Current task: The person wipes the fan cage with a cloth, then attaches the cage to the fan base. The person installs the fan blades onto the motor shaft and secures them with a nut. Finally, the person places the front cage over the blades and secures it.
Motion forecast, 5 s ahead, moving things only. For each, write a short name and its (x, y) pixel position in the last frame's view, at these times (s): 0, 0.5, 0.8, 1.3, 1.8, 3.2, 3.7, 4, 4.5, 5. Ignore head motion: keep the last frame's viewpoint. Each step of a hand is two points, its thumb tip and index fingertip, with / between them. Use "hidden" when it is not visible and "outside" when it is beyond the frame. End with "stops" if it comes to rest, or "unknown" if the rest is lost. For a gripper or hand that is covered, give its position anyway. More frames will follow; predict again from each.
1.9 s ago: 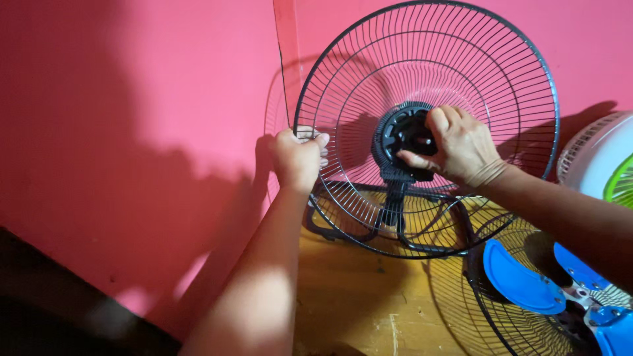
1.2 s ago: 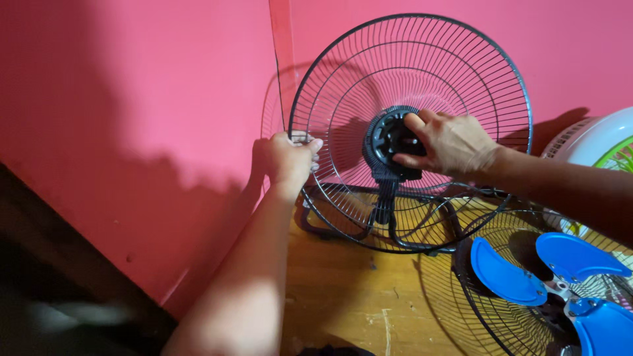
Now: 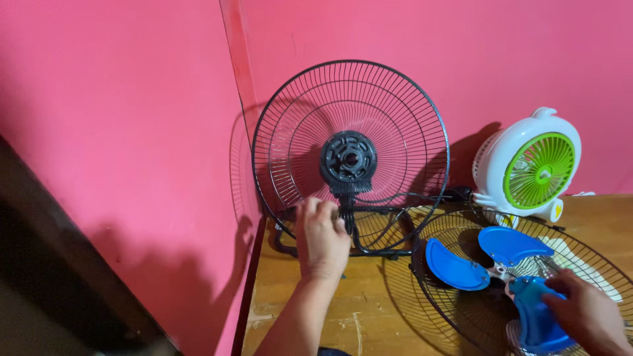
blue three-blade fan propeller: (502, 274) (502, 274) (502, 274) (502, 274) (502, 274) (522, 159) (383, 158) (364, 153) (357, 153) (351, 166)
left hand: (338, 219)/(334, 209) (344, 186)/(338, 166) (329, 175)/(331, 132) (266, 142)/(259, 145) (270, 141)/(262, 141) (363, 171)/(352, 171) (375, 164)/(361, 158) (361, 158)/(344, 156) (356, 154)/(345, 155) (347, 169)/(345, 157)
right hand: (543, 292)/(548, 280) (383, 185)/(381, 157) (357, 177)/(340, 149) (364, 178)/(345, 144) (364, 178)/(359, 142) (623, 159)/(613, 161) (456, 132)/(451, 127) (425, 126)/(423, 120) (412, 127)/(409, 123) (406, 149)/(409, 137)

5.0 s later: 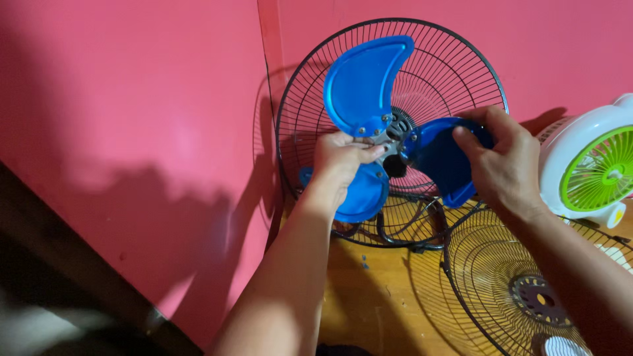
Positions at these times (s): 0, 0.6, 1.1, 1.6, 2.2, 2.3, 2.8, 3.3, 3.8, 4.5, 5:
blue three-blade fan propeller: (389, 148) (391, 152) (400, 139) (395, 142) (394, 134) (392, 133) (391, 136) (393, 144) stops
left hand: (380, 150)/(380, 137) (383, 157)/(382, 145) (392, 142)/(384, 135) (389, 144)/(382, 135) (388, 134)/(374, 116) (389, 130)/(378, 115) (300, 137)/(292, 142) (305, 135)/(294, 144) (293, 143)/(289, 148) (297, 140)/(287, 151) (313, 191)/(285, 178)
right hand: (457, 134)/(462, 120) (469, 167)/(484, 154) (470, 169)/(480, 160) (465, 169)/(473, 161) (401, 149)/(421, 121) (395, 145)/(409, 126) (387, 150)/(401, 129) (391, 153)/(404, 140) (390, 156)/(399, 140) (407, 164)/(413, 141) (629, 301)/outside

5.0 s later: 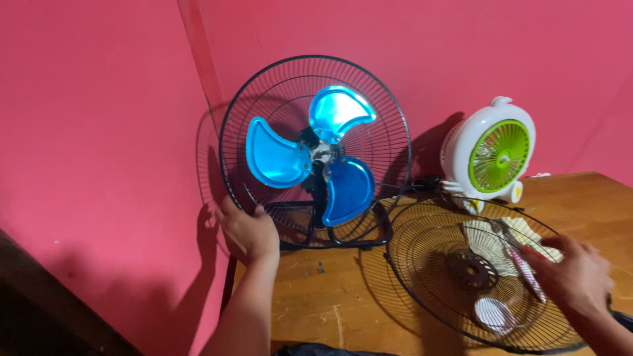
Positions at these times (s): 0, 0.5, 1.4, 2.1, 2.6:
black wire front fan cage: (475, 269) (472, 268) (506, 258) (466, 158) (421, 138)
left hand: (259, 209)/(231, 201) (357, 258)/(356, 239) (533, 318)/(538, 307) (325, 116)/(343, 124) (286, 111)/(295, 101)
right hand: (529, 254)/(549, 244) (567, 298)/(563, 305) (606, 232)/(591, 236) (552, 181)/(522, 203) (510, 171)/(480, 188)

